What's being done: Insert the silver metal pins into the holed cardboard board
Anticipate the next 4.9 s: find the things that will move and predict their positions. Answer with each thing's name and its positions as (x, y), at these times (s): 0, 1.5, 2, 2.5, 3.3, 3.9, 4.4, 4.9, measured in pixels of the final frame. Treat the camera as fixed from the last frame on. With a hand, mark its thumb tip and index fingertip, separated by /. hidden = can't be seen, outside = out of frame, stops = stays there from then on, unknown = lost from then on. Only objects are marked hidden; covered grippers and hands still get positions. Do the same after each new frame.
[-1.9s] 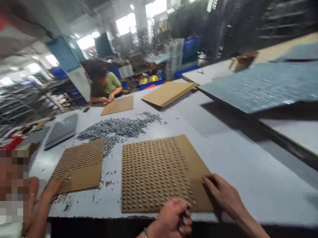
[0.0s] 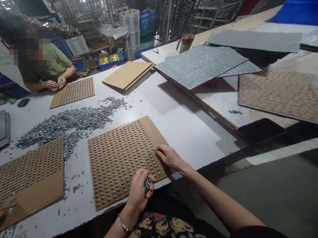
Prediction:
handful of silver metal pins: (147, 185) (151, 188) (149, 185) (150, 187) (154, 190) (154, 194) (154, 190) (153, 186)
silver metal pin: hidden hidden hidden hidden hidden (162, 185) (158, 157) (157, 155)
left hand: (147, 170)/(148, 174) (152, 173)/(151, 179) (151, 173)/(151, 174) (152, 173)/(154, 176) (151, 173)/(156, 176) (159, 178)/(158, 182) (156, 177)/(157, 180) (154, 174)/(157, 178)
right hand: (158, 151)/(156, 153) (154, 174)/(154, 176) (157, 153)/(158, 156) (157, 152)/(158, 154) (155, 181)/(152, 182) (161, 179)/(160, 180) (160, 157)/(161, 160) (160, 155)/(161, 158)

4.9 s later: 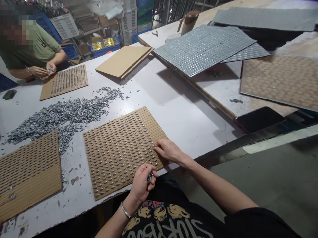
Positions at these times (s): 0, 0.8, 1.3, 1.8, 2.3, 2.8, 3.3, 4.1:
handful of silver metal pins: (150, 177) (152, 183) (154, 183) (149, 179) (148, 177) (155, 185) (152, 182) (152, 184)
silver metal pin: hidden hidden (159, 173) (159, 151) (156, 149) hidden hidden hidden
left hand: (151, 166)/(153, 169) (147, 164)/(154, 162) (156, 168)/(157, 175) (153, 167)/(154, 170) (145, 162)/(153, 166) (152, 166)/(159, 167) (148, 164)/(156, 164) (156, 169)/(154, 174)
right hand: (157, 146)/(158, 149) (155, 178)/(149, 177) (161, 170)/(159, 172) (161, 151)/(160, 153) (159, 151)/(159, 148) (156, 177)/(152, 177) (155, 176)/(153, 177) (160, 173)/(159, 175)

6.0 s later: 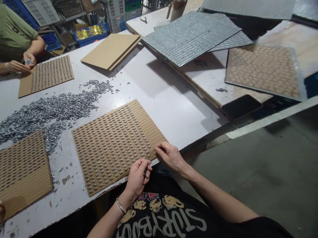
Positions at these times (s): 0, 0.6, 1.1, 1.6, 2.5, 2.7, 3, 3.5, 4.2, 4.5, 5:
handful of silver metal pins: (145, 173) (141, 172) (142, 175) (143, 173) (148, 175) (147, 175) (144, 177) (145, 178) (146, 177) (146, 178) (151, 181)
silver metal pin: hidden hidden hidden hidden (157, 160) (154, 152) (152, 152) hidden hidden hidden hidden
silver metal pin: hidden hidden hidden hidden hidden hidden hidden (152, 163) (155, 155) (155, 153) hidden
left hand: (147, 159)/(149, 163) (142, 161)/(142, 162) (144, 163)/(146, 162) (145, 162)/(144, 161) (149, 163)/(153, 164) (147, 162)/(148, 165) (148, 163)/(148, 167) (150, 164)/(150, 165) (150, 165)/(153, 170) (149, 164)/(153, 169) (151, 165)/(157, 168)
right hand: (156, 149)/(157, 152) (159, 147)/(159, 151) (160, 146)/(156, 148) (154, 150)/(151, 151) (159, 155)/(157, 156) (156, 152)/(154, 153) (154, 152)/(153, 154) (155, 163)/(152, 162) (156, 155)/(155, 158) (158, 153)/(158, 155) (154, 176)/(153, 179)

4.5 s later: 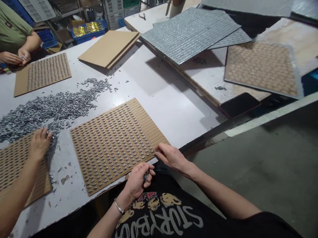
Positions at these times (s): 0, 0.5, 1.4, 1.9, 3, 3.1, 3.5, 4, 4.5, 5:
handful of silver metal pins: (146, 177) (151, 180) (121, 137) (117, 127) (115, 127) (116, 126) (124, 126) (120, 124) (118, 125) (124, 125)
left hand: (148, 163)/(152, 168) (151, 164)/(156, 167) (125, 126)/(123, 128) (121, 120)/(121, 118) (118, 117)/(116, 119) (118, 115)/(117, 118) (128, 114)/(127, 117) (120, 115)/(119, 119) (120, 115)/(119, 116) (124, 113)/(126, 119)
right hand: (157, 152)/(158, 153) (154, 175)/(153, 178) (132, 104)/(129, 105) (128, 104)/(126, 105) (124, 103)/(123, 104) (123, 106)/(123, 109) (127, 114)/(127, 116) (129, 105)/(128, 106) (126, 106)/(125, 109) (127, 116)/(125, 117)

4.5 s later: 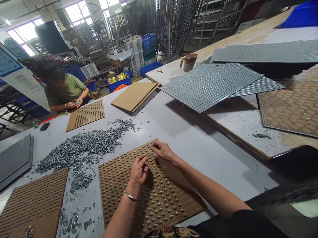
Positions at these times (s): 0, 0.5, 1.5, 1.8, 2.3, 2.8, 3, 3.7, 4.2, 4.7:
handful of silver metal pins: (144, 168) (150, 169) (146, 167) (153, 169) (153, 173) (152, 172) (151, 173) (149, 172) (152, 172) (146, 173)
left hand: (146, 158)/(145, 157) (150, 157)/(152, 161) (142, 156)/(149, 159) (148, 157)/(156, 161) (154, 162)/(157, 161) (155, 162)/(153, 162) (153, 161)/(152, 165) (150, 160)/(150, 165) (154, 160)/(153, 163) (146, 161)/(148, 164)
right hand: (151, 147)/(150, 149) (153, 161)/(151, 161) (152, 151)/(151, 151) (153, 163)/(150, 163) (157, 158)/(159, 161) (154, 159)/(156, 162) (158, 152)/(158, 154) (157, 147)/(155, 145) (159, 155)/(159, 157) (160, 149)/(158, 150)

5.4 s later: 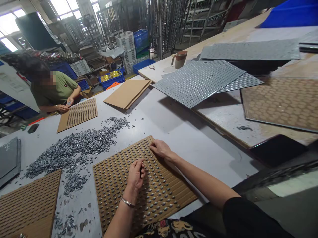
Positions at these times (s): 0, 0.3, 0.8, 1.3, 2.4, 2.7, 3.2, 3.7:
handful of silver metal pins: (141, 171) (142, 170) (144, 170) (149, 172) (150, 173) (148, 172) (147, 174) (151, 173)
silver metal pin: hidden hidden (147, 161) (151, 160) (153, 161) (155, 150) (155, 151) (157, 153)
left hand: (143, 160)/(144, 161) (143, 159)/(143, 158) (146, 160)/(146, 160) (150, 160)/(149, 162) (153, 161)/(153, 163) (151, 160)/(151, 162) (152, 164)/(149, 163) (153, 164)/(152, 163)
right hand: (151, 147)/(151, 148) (152, 147)/(151, 148) (149, 162)/(147, 162) (153, 158)/(151, 160) (153, 162)/(153, 163) (156, 150)/(155, 153) (156, 153)/(155, 151) (159, 154)/(157, 156)

